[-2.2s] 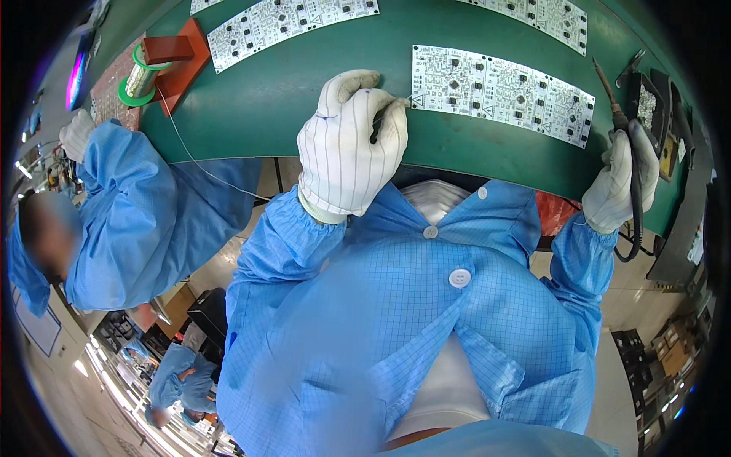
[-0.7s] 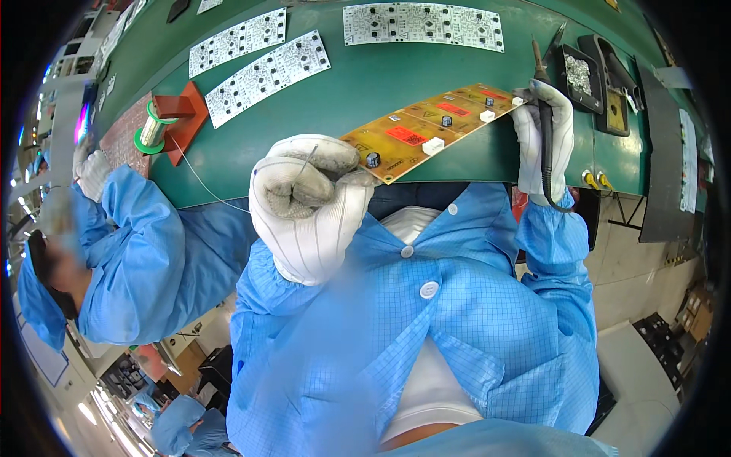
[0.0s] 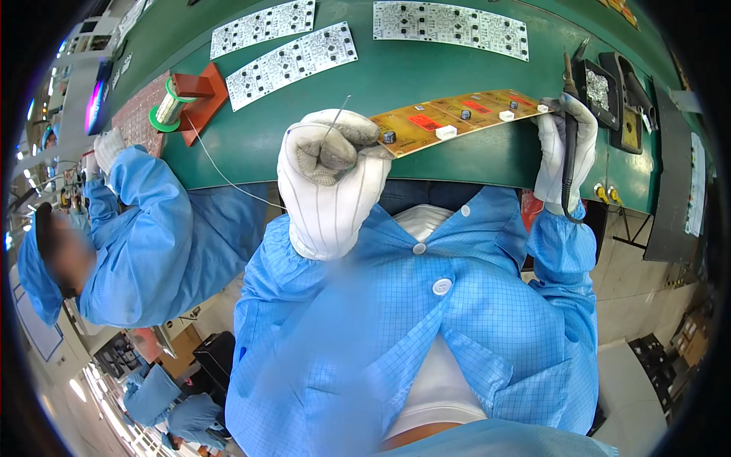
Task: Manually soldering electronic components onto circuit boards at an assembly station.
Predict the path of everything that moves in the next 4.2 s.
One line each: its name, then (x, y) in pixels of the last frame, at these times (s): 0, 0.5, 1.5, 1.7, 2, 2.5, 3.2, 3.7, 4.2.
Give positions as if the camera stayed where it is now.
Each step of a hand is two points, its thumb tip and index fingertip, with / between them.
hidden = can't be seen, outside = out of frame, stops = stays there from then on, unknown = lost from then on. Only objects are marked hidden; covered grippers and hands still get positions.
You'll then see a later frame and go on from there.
soldering iron: (570, 131) (547, 130) (573, 128) (634, 78) outside hidden (575, 114) (569, 126) (576, 130)
solder wire: (226, 179) (201, 198) (187, 161) (187, 171) (201, 155) (206, 135) (223, 181) (236, 173) (238, 177)
white and orange circuit board panel: (459, 119) (419, 153) outside stops
white and orange circuit board panel: hidden hidden hidden hidden hidden hidden (457, 111) (416, 115) (416, 117)
left hand: (379, 152)/(341, 147) (337, 146)/(317, 136) (301, 74)/(308, 79) (395, 125)/(372, 126) (505, 177)/(480, 159) (504, 176)/(481, 157) (447, 159)/(442, 151) (433, 153)/(429, 145) (419, 165)/(413, 161)
right hand: (544, 114)/(562, 98) (524, 129)/(532, 111) (555, 122)/(565, 108) (615, 51)/(623, 40) unknown

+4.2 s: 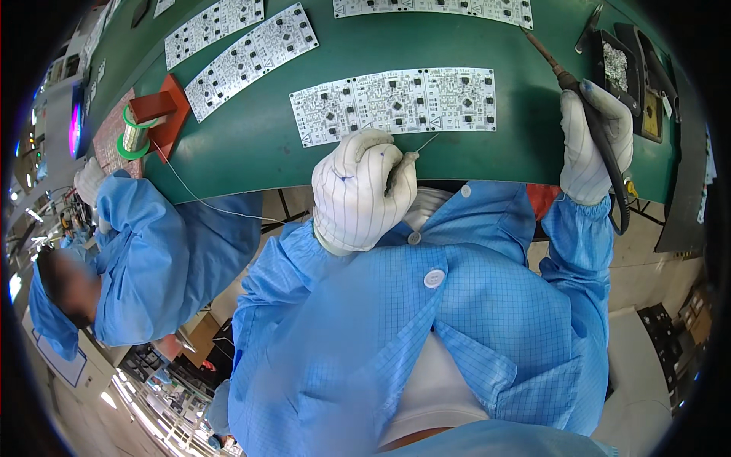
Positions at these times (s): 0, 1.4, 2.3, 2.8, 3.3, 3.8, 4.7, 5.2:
soldering iron: (591, 114) (586, 101) (574, 105) (479, 183) (479, 183) (644, 140) (581, 87) (585, 90)
solder wire: (206, 203) (198, 215) (197, 214) (198, 215) (199, 215) (197, 217) (168, 194) (171, 194)
white and orange circuit board panel: (394, 103) (419, 102) (430, 101) (430, 101) (430, 101) (430, 101) (395, 64) (413, 61)
left hand: (403, 157)/(394, 156) (341, 133)/(331, 133) (350, 155)/(341, 156) (366, 165)/(357, 170) (366, 165)/(358, 170) (351, 144)/(343, 140) (284, 86)/(269, 82) (287, 85)/(272, 79)
right hand: (563, 98)/(578, 86) (571, 95)/(583, 84) (565, 109)/(575, 93) (455, 185)/(461, 166) (460, 188)/(463, 169) (631, 123)/(640, 119) (551, 87)/(570, 68) (556, 87)/(577, 67)

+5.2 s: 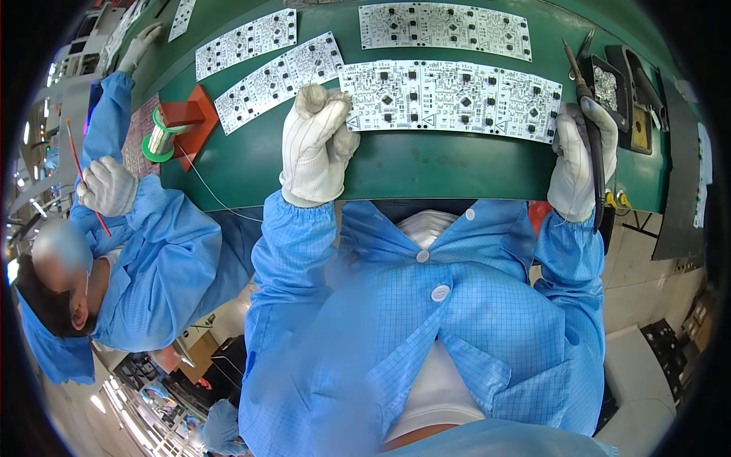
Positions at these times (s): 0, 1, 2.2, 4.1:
soldering iron: (588, 120) (534, 88) (537, 86) (547, 103)
solder wire: (215, 197) (204, 174) (207, 176) (202, 142)
white and orange circuit board panel: (451, 97) (380, 82) (376, 85) outside
left hand: (338, 108)/(322, 101) (293, 104)/(291, 90) (310, 112)/(286, 95) outside
right hand: (564, 120)/(581, 100) (504, 91)/(520, 67) (508, 96)/(527, 69) (524, 98)/(526, 84)

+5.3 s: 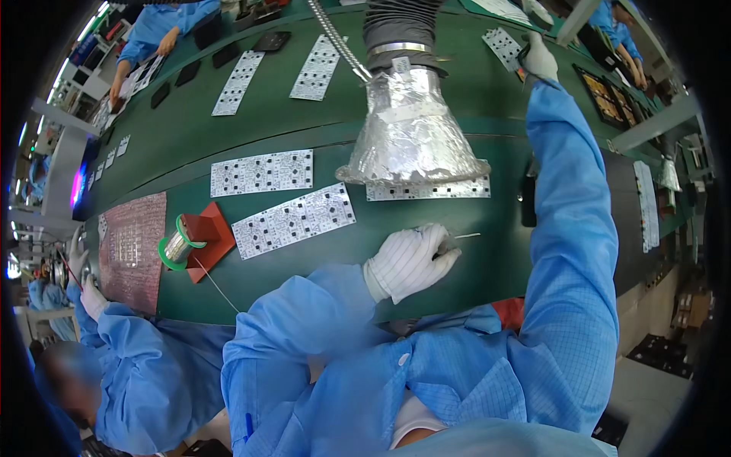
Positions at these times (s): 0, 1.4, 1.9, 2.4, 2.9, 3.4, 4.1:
soldering iron: (524, 55) (516, 72) (525, 53) (613, 236) (548, 245) (535, 239) (518, 248)
solder wire: (219, 289) (230, 303) (233, 307) (242, 326) (253, 343) (281, 328) (287, 328)
white and orange circuit board panel: (503, 48) (425, 221) (421, 216) (428, 205) (415, 220) stops
white and orange circuit board panel: (521, 75) (501, 49) (511, 51) (546, 214) (447, 251) (428, 277) (413, 264)
left hand: (451, 254)/(435, 243) (430, 247)/(439, 236) (430, 241)/(434, 227) (435, 242)/(435, 233) (420, 292)/(419, 289) (433, 287)/(428, 274) (433, 293)/(424, 289)
right hand: (518, 46)/(519, 36) (517, 66)/(518, 55) (520, 50)/(526, 42) (602, 238)/(610, 218) (536, 235)/(550, 220) (523, 232)/(528, 213) (497, 238)/(512, 220)

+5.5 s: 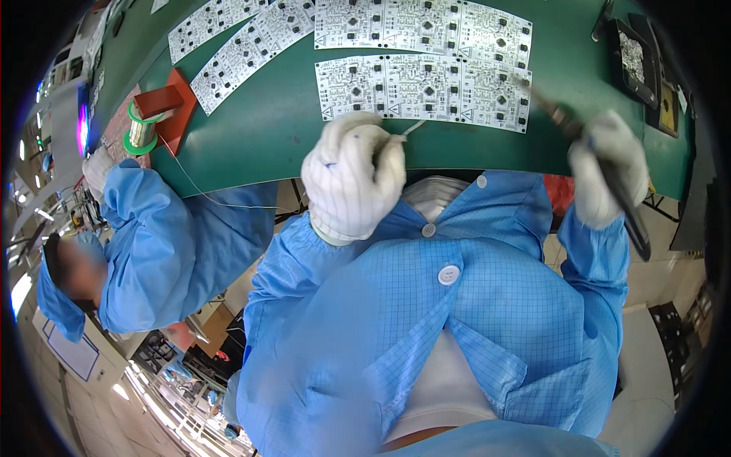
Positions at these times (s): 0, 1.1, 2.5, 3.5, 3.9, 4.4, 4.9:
soldering iron: (594, 154) (591, 135) (508, 41) (494, 41) (495, 45) (665, 137) (512, 49)
solder wire: (206, 192) (211, 211) (210, 199) stops
left hand: (388, 139)/(380, 138) (369, 136)/(358, 134) (373, 113)/(357, 113) (379, 112)/(358, 106) (374, 110)/(355, 106) stops
right hand: (575, 146)/(587, 140) (587, 145)/(599, 135) (490, 55)/(485, 36) (465, 50)/(468, 33) (471, 62)/(474, 40) (660, 139)/(664, 133) (483, 64)/(482, 51)

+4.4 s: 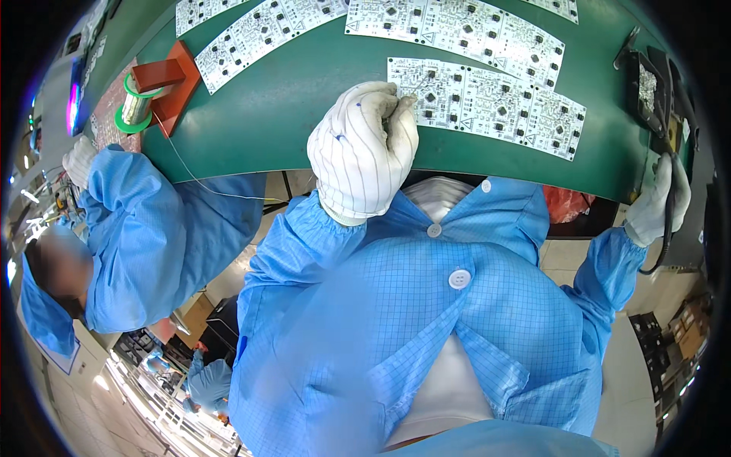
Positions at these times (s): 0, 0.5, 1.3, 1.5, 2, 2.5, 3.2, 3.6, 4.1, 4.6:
soldering iron: (668, 160) (558, 67) (598, 103) (591, 120) (579, 113) (648, 136) (611, 144) (616, 143) (605, 142) (588, 157)
solder wire: (211, 191) (217, 191) (222, 191) (230, 187) (232, 185) (220, 195) (205, 213) (200, 233) (206, 256) (196, 211)
white and orange circuit board panel: (489, 102) (489, 102) (489, 102) (489, 102) (489, 102) (489, 102) (491, 92) (497, 111) (494, 129) (461, 117)
left hand: (403, 104)/(388, 97) (407, 100)/(391, 93) (438, 105)/(428, 106) (464, 105)/(453, 104) (458, 105)/(448, 107) (399, 115)/(386, 112) (401, 115)/(371, 105) (377, 154)/(320, 151) (410, 201)/(333, 210) (352, 101)/(332, 105)
right hand: (663, 161)/(668, 156) (530, 75)/(528, 63) (581, 110)/(579, 95) (580, 123)/(579, 113) (566, 128)/(564, 107) (641, 131)/(645, 118) (586, 131)/(593, 114) (588, 126)/(612, 106) (582, 118)/(602, 100) (567, 147)/(586, 127)

